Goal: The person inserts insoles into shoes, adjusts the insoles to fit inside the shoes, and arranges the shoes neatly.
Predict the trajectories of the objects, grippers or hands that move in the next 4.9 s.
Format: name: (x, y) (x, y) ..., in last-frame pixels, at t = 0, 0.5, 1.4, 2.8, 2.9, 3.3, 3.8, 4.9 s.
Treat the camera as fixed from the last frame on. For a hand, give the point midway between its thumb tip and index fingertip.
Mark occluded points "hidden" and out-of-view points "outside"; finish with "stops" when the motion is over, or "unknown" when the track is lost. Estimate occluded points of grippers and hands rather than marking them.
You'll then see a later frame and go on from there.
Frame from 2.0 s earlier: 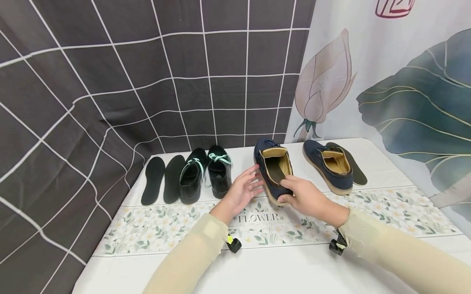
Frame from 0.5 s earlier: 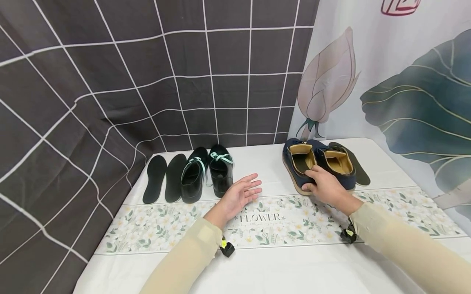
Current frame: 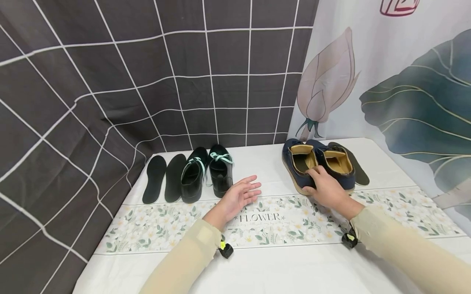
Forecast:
navy blue shoe with tan lining: (333, 164) (333, 164) (332, 164) (331, 164) (331, 164) (332, 164) (335, 158) (324, 147)
right hand: (308, 180) (311, 181) (342, 176) (342, 185) (342, 184) (342, 183) (347, 178) (338, 175)

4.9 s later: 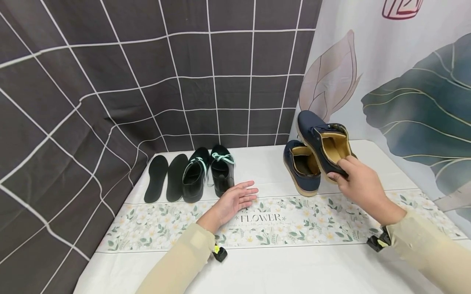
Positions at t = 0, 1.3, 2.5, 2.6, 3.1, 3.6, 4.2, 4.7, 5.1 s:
navy blue shoe with tan lining: (326, 148) (277, 161) (259, 173) (259, 173) (259, 177) (260, 180) stops
left hand: (253, 187) (256, 179) (261, 184) (260, 183) (258, 181) (257, 178) (253, 180) stops
right hand: (339, 176) (296, 195) (268, 208) (269, 205) (270, 210) (266, 210) (266, 209) (266, 208) (263, 202)

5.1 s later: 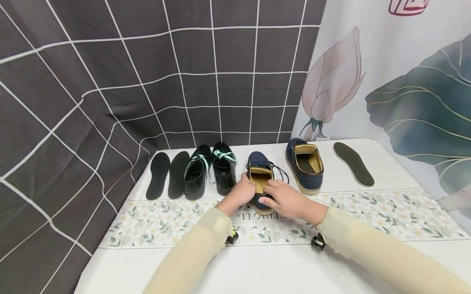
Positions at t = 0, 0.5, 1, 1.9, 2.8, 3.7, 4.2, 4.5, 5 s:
right hand: (265, 201) (269, 175) (268, 169) (265, 164) (298, 153) (347, 155) (362, 169) (364, 172) (365, 178)

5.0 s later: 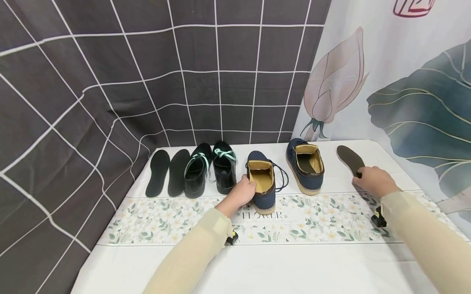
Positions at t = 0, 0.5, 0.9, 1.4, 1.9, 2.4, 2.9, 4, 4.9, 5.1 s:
dark olive insole: (355, 165) (357, 168) (359, 170) (356, 170) (356, 172) (356, 171) (357, 169) (302, 189) (271, 190) (272, 189)

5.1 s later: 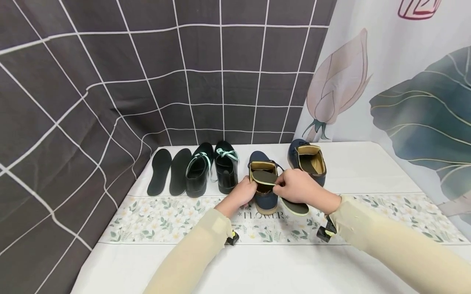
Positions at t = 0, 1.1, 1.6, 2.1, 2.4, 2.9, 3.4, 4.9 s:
dark olive insole: (279, 189) (270, 195) (269, 195) (266, 186) (266, 188) (263, 186) (263, 183) (262, 182)
left hand: (258, 181) (260, 183) (260, 179) (255, 167) stops
right hand: (278, 191) (270, 186) (268, 185) (270, 191) (270, 201) (273, 198) (272, 195) (267, 193)

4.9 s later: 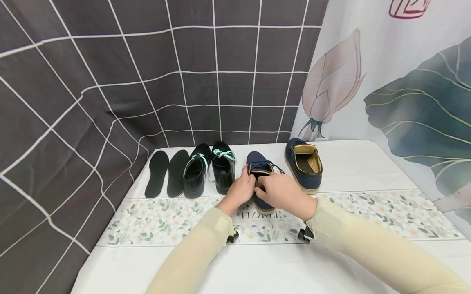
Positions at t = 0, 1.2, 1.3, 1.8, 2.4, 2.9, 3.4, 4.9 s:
navy blue shoe with tan lining: (260, 179) (260, 179) (260, 180) (260, 179) (260, 179) (259, 178) (259, 176) (281, 165)
dark olive insole: (258, 181) (261, 180) (261, 180) (261, 185) (261, 185) (261, 185) (262, 184) (289, 178)
right hand: (264, 192) (266, 194) (265, 196) (266, 204) (264, 203) (264, 205) (264, 207) (295, 208)

